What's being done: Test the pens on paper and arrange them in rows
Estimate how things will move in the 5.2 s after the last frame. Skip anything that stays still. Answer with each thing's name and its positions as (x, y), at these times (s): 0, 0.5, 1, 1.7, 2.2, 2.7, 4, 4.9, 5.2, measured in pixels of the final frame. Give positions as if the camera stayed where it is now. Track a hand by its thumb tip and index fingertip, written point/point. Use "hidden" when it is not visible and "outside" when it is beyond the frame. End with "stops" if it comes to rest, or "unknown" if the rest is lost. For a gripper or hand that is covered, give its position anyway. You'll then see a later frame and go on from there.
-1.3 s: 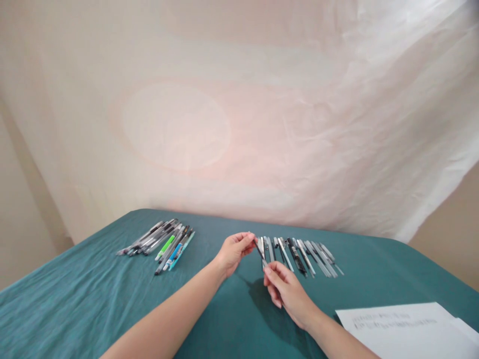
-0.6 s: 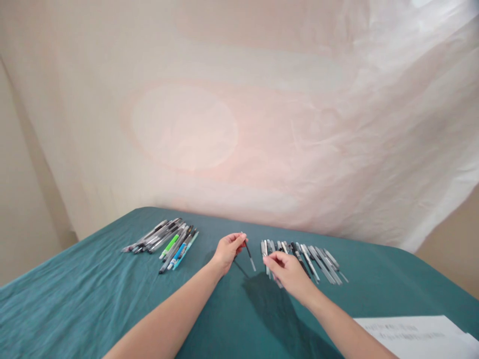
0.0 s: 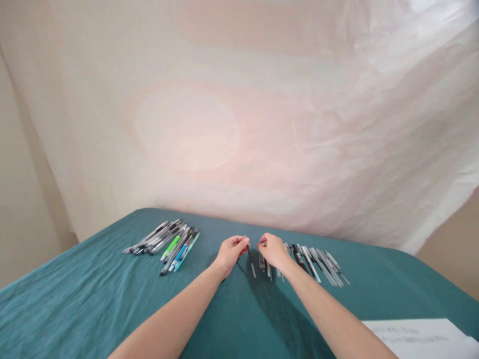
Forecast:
thin black ink refill: (251, 261) (252, 262) (253, 266) (256, 262) (258, 262) stops
left hand: (248, 240)/(249, 243) (249, 241)/(249, 244) (245, 237)/(246, 241) (255, 250)/(256, 255) (261, 251)/(260, 253) (261, 251)/(259, 253) (255, 251)/(258, 249) (256, 250)/(258, 247) (251, 245)/(253, 243)
right hand: (260, 244)/(260, 243) (261, 245)/(260, 247) (251, 257)/(253, 263) (267, 246)/(272, 256) (273, 247)/(277, 257) (271, 249)/(269, 250) (271, 252)/(270, 257) (259, 273)/(256, 272) (247, 286)/(245, 285)

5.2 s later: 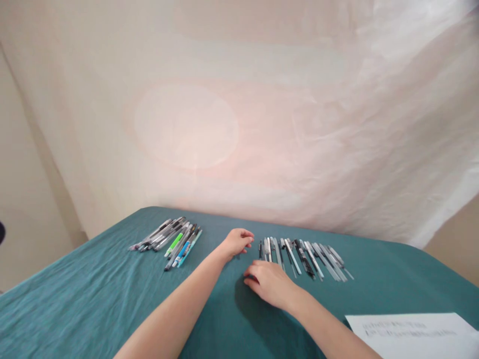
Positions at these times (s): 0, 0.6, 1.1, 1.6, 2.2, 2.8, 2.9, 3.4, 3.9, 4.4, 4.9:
clear pen with black grip: (183, 247) (183, 247) (195, 230) (195, 237) (250, 260) (252, 275) (251, 277) (250, 278) (253, 271) (259, 267) (260, 266)
left hand: (252, 241)/(254, 239) (195, 243)/(192, 235) (189, 247)/(188, 237) (200, 239)/(195, 236) (251, 261)/(247, 263) (248, 245)/(254, 249) (248, 244)/(253, 249) (250, 244)/(254, 252) (250, 237)/(253, 245) (248, 236)/(249, 242) (248, 235)/(248, 241)
right hand: (247, 280)/(246, 279) (241, 283)/(237, 275) unknown

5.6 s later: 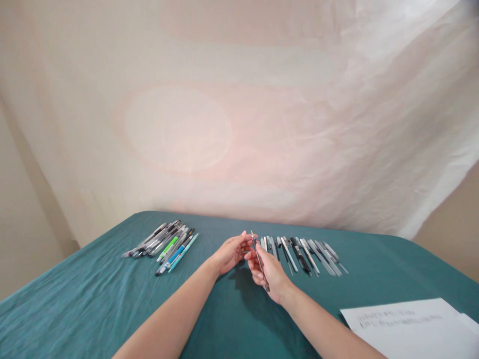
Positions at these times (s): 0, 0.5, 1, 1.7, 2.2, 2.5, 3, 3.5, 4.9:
clear pen with black grip: (260, 262) (257, 264) (257, 264) (248, 265) (277, 247) (275, 249) (274, 249) (274, 249) (264, 256)
left hand: (246, 234)/(256, 238) (248, 238)/(254, 240) (245, 237)/(250, 237) (252, 242)/(250, 246) (254, 243)/(250, 244) (251, 240)/(251, 239) (254, 242)/(257, 240) (256, 243)/(258, 241) (229, 210)/(231, 213)
right hand: (258, 245)/(248, 259) (253, 249)/(248, 258) (252, 250)/(252, 258) (246, 257)/(246, 265) (275, 231)/(271, 238) (273, 233)/(270, 241) (272, 234)/(270, 241) (271, 235)/(268, 242) (257, 248)/(256, 254)

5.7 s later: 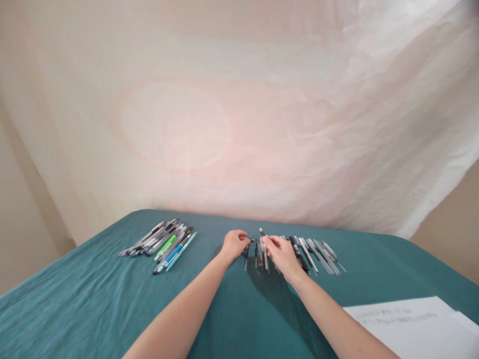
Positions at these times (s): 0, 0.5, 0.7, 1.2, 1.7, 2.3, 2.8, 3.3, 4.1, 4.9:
clear pen with black grip: (267, 248) (268, 253) (265, 255) (244, 257) (249, 259) stops
blue pen barrel: (171, 254) (171, 254) (171, 254) (171, 254) (171, 254) (171, 254) (171, 254) (171, 256) (171, 259) (259, 245)
left hand: (250, 242)/(250, 236) (260, 232)/(260, 238) (262, 231)/(261, 237) (249, 234)/(248, 243) (253, 246)/(252, 239) (253, 246)/(249, 237) (218, 237)/(214, 236) unknown
right hand: (266, 238)/(263, 244) (265, 238)/(261, 246) (262, 240)/(258, 249) (267, 237)/(260, 246) (269, 236)/(262, 244) (268, 237)/(263, 245) (237, 292)/(243, 300) (237, 299)/(241, 301) (237, 298)/(241, 300) (261, 240)/(253, 245)

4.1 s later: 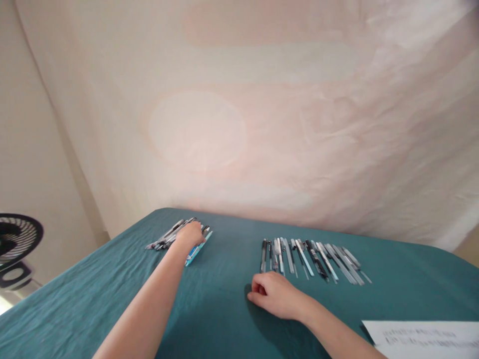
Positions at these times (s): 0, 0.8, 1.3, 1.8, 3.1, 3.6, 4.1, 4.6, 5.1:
blue pen barrel: (192, 253) (275, 245) (290, 238) (289, 239) (273, 253) (270, 248) stops
gray pen grip with white tip: hidden (266, 220) (286, 217) (285, 218) (258, 232) (256, 232) (259, 232) stops
left hand: (205, 241)/(203, 237) (263, 251)/(267, 241) (267, 281)/(272, 242) (266, 274)/(270, 241) (255, 230)/(261, 226) (253, 228)/(259, 227) (256, 229)/(262, 229) stops
right hand: (252, 296)/(256, 298) (277, 240)/(269, 245) (291, 233)/(284, 235) (290, 234)/(283, 236) (273, 247)/(266, 256) (270, 248)/(266, 256) (272, 246)/(268, 255) stops

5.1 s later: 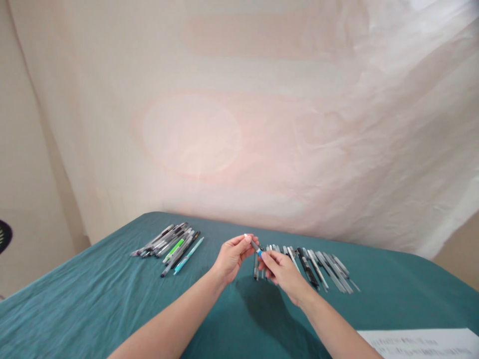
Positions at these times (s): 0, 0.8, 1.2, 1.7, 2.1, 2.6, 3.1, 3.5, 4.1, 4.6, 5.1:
blue pen barrel: (265, 259) (265, 266) (264, 268) (266, 263) (267, 270) (272, 271) (272, 273) (272, 274) (277, 265) (275, 265) (273, 269)
gray pen grip with white tip: (252, 242) (250, 245) (249, 246) (247, 246) (241, 239) (238, 242) (254, 253) (251, 250) (247, 257) (253, 257) hidden
left hand: (250, 239)/(254, 238) (249, 240)/(248, 245) (249, 240)/(246, 248) (244, 238)/(243, 246) (236, 232)/(238, 236) (235, 234)/(237, 235) (254, 244)/(257, 248) (249, 240)/(251, 242) (255, 246)/(251, 250) (256, 246)/(253, 250) (262, 249)/(263, 251)
right hand: (264, 253)/(260, 263) (263, 255)/(257, 267) (262, 256)/(256, 268) (259, 265)/(264, 266) (262, 257)/(256, 262) (263, 258)/(261, 263) (263, 256)/(262, 265) (263, 259)/(262, 267) (270, 251)/(269, 258) stops

